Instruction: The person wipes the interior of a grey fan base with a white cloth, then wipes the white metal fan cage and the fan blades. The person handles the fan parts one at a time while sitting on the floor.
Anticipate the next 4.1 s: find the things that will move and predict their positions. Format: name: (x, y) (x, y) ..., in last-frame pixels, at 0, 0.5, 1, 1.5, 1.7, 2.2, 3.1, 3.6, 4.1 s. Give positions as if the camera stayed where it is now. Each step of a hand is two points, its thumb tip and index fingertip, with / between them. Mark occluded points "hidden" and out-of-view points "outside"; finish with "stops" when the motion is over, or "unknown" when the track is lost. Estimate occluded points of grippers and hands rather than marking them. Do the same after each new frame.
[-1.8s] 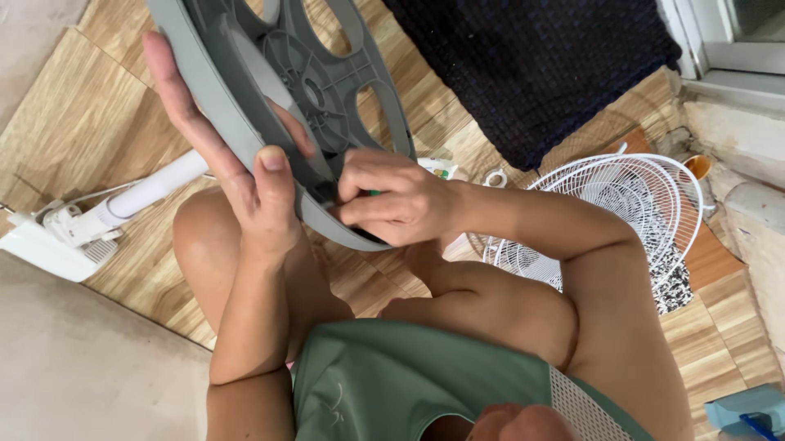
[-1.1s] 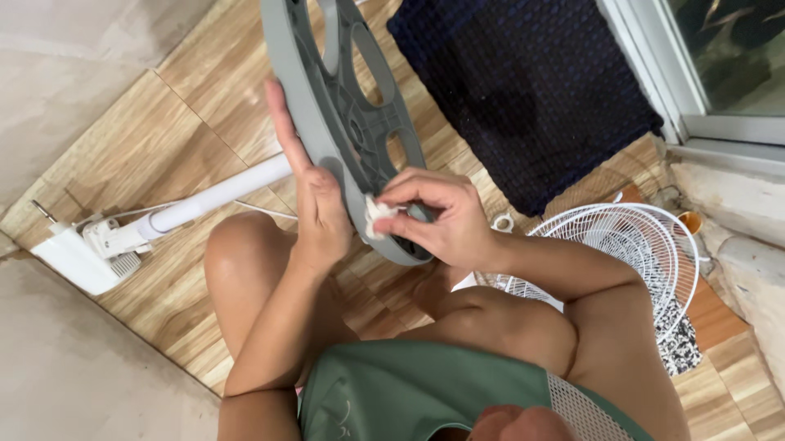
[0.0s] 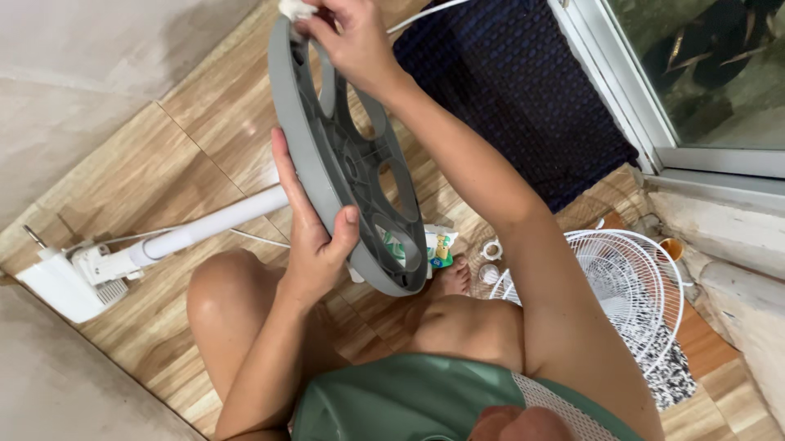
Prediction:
pedestal fan stand with grey base: (347, 164) (345, 159) (348, 157) (350, 158) (350, 159) (351, 153) (347, 144) (342, 155) (336, 153)
white cleaning wipe: (296, 10) (355, 41) (356, 42) (347, 51) (348, 71) (337, 86) (311, 108) (337, 54) (312, 78)
left hand: (356, 205)/(272, 142) (352, 210)/(266, 139) (350, 212)/(263, 137) (351, 212)/(264, 136) (350, 211)/(265, 136) (347, 208)/(257, 131) (344, 210)/(254, 131) (350, 212)/(256, 139) (345, 212)/(249, 139)
right hand: (305, 14)/(299, 12) (349, 39)/(358, 36) (360, 48)/(365, 48) (356, 56)/(356, 55) (346, 63)/(351, 63) (337, 93)/(337, 92) (322, 122)/(319, 112) (321, 78)/(318, 60) (318, 83)/(305, 80)

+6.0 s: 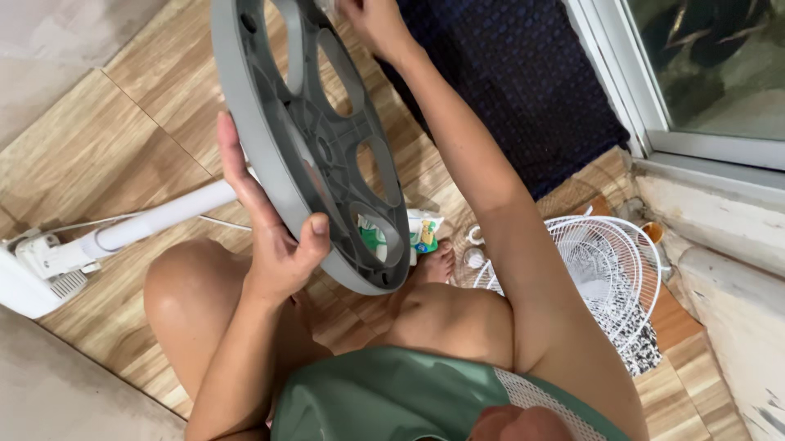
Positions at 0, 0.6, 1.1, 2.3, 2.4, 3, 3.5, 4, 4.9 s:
pedestal fan stand with grey base: (315, 147) (305, 142) (303, 142) (308, 135) (307, 134) (306, 133) (311, 129) (316, 128) (319, 120)
white cleaning wipe: hidden hidden (352, 112) (322, 122) (312, 131) (306, 147) (323, 177) (331, 141) (363, 187)
left hand: (326, 221)/(222, 139) (319, 212)/(214, 134) (323, 214)/(219, 135) (322, 208)/(219, 136) (321, 208)/(216, 134) (322, 207)/(219, 136) (321, 207)/(213, 134) (329, 207)/(222, 136) (337, 198)/(228, 121)

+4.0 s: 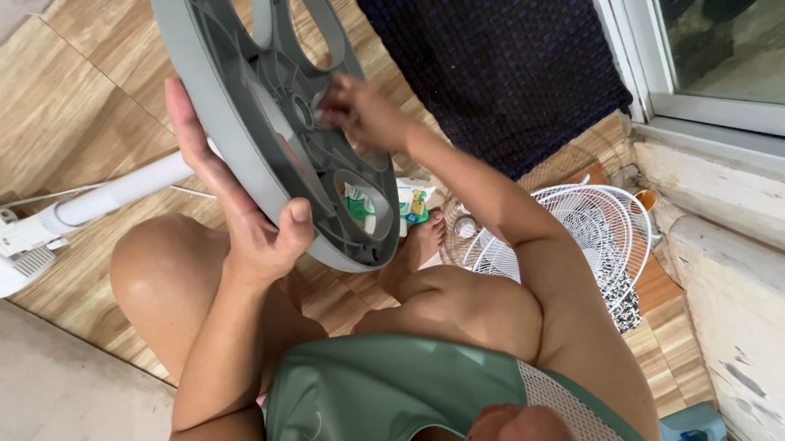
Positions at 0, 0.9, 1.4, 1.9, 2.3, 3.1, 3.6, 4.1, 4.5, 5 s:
pedestal fan stand with grey base: (291, 115) (293, 114) (295, 110) (293, 113) (292, 112) (285, 125) (349, 137) (420, 96) (470, 57) (485, 64)
white cleaning wipe: (319, 113) (351, 142) (355, 88) (369, 72) (359, 55) (361, 206) outside hidden hidden outside
white cleaning wipe: hidden hidden hidden hidden hidden hidden hidden hidden (308, 191) (277, 169)
left hand: (309, 207)/(181, 126) (315, 201)/(185, 111) (316, 196)/(187, 111) (321, 198)/(192, 117) (316, 196)/(185, 114) (315, 206)/(184, 127) (383, 227)/(270, 141) (446, 170)/(397, 91) (256, 132)/(280, 130) (215, 149)/(230, 136)
right hand: (325, 120)/(326, 115) (368, 174)/(358, 173) (357, 123)/(355, 118) (391, 107)/(390, 106) (356, 105)/(350, 93) (392, 200)/(393, 200) (432, 267)/(435, 265) (458, 236)/(470, 230) (502, 179)/(523, 170) (539, 173)/(559, 171)

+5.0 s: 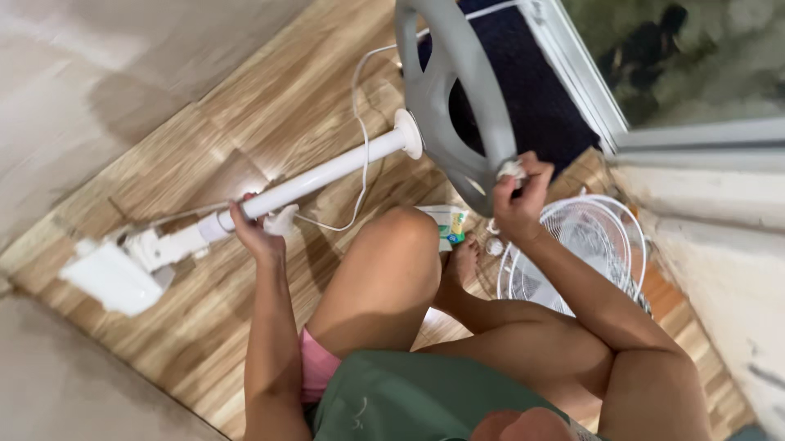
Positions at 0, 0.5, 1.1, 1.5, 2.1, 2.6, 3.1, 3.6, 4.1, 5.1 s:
pedestal fan stand with grey base: (448, 116) (502, 118) (518, 99) (505, 85) (574, 70) (597, 79) (594, 49) (594, 49) (591, 49) (601, 43)
white cleaning wipe: (512, 172) (674, 149) (741, 149) (729, 129) (708, 102) (698, 92) (650, 68) stops
white cleaning wipe: (282, 222) (320, 225) (471, 114) hidden hidden hidden hidden (515, 173) (566, 109) hidden
left hand: (230, 205)/(241, 197) (271, 209)/(256, 194) (482, 43)/(460, 11) outside outside outside (653, 135)/(641, 89) (529, 141)/(520, 127) (527, 92)/(541, 15) (542, 30)/(556, 25)
right hand: (504, 175)/(519, 168) (619, 169)/(627, 166) (598, 146)/(602, 148) (570, 120)/(574, 122) (550, 119)/(551, 114) (536, 119)/(532, 113) (490, 149)/(480, 136) (521, 157)/(511, 152) (569, 108)/(575, 111) (452, 95)/(479, 66)

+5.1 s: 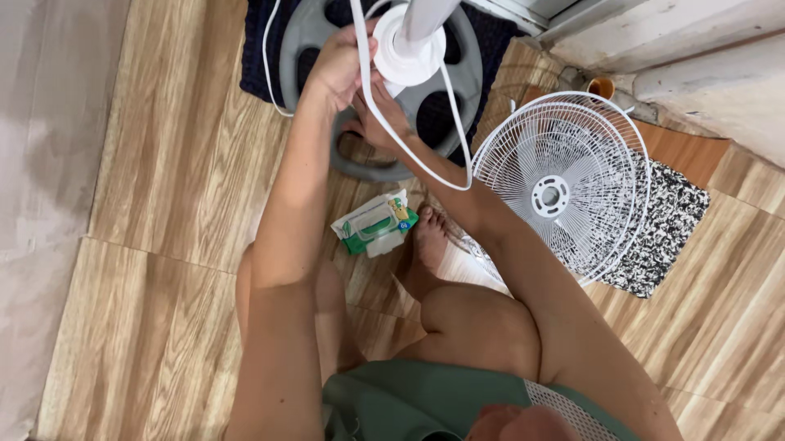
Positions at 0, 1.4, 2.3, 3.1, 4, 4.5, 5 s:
pedestal fan stand with grey base: (395, 74) (394, 78) (398, 75) (401, 72) (459, 70) stops
white cleaning wipe: hidden hidden (426, 140) (453, 46) (564, 169) (555, 161) (508, 174)
white metal fan cage: (551, 195) (551, 195) (551, 195) (551, 195) (565, 187) (559, 187) (608, 172)
left hand: (375, 42)/(387, 27) (386, 40)/(395, 24) (388, 82)/(390, 63) (390, 98)/(379, 80) (487, 163)/(479, 148) (488, 153)/(484, 145) (498, 155)/(499, 144)
right hand: (350, 135)/(356, 94) (345, 109)/(348, 82) (432, 125)/(423, 117) (443, 14)/(438, 6) (582, 162)/(573, 159) (533, 173)/(540, 156) (520, 183)/(523, 175)

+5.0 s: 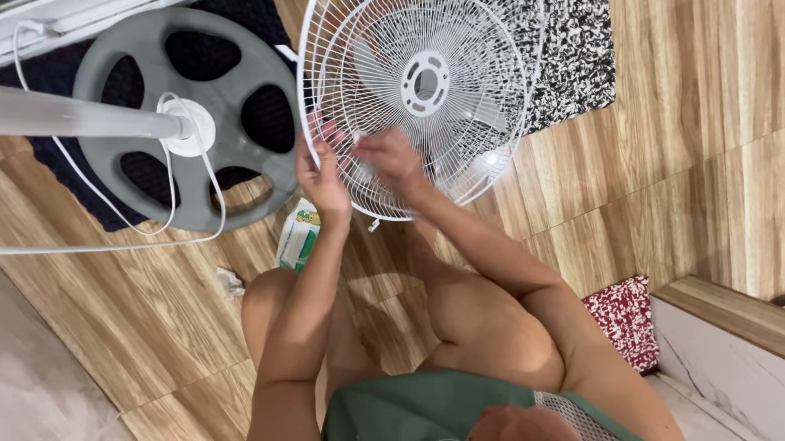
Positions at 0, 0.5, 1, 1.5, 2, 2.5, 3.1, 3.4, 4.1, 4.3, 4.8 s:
white cleaning wipe: (358, 143) (415, 104) (397, 60) (371, 56) (341, 106) (378, 118) (353, 108) (391, 106) (396, 143) (407, 122) (367, 139)
white metal fan cage: (424, 83) (420, 97) (424, 102) (443, 106) (445, 122) (382, 161) (366, 176) (363, 172) stops
left hand: (322, 144)/(320, 128) (306, 155)/(301, 128) (313, 151)/(320, 132) (325, 147)/(326, 125) (341, 150)/(335, 125) (279, 137)/(282, 116) (277, 125)/(279, 98) (270, 128)/(272, 101) (266, 128)/(267, 104) (264, 128)/(266, 105) (269, 123)/(272, 98)
right hand: (377, 141)/(371, 134) (409, 103)/(407, 100) (400, 65)/(397, 68) (374, 73)/(373, 72) (348, 116)/(335, 111) (382, 126)/(379, 117) (369, 115)/(357, 109) (399, 109)/(398, 105) (410, 145)/(405, 145) (415, 129)/(412, 127) (368, 158)/(365, 155)

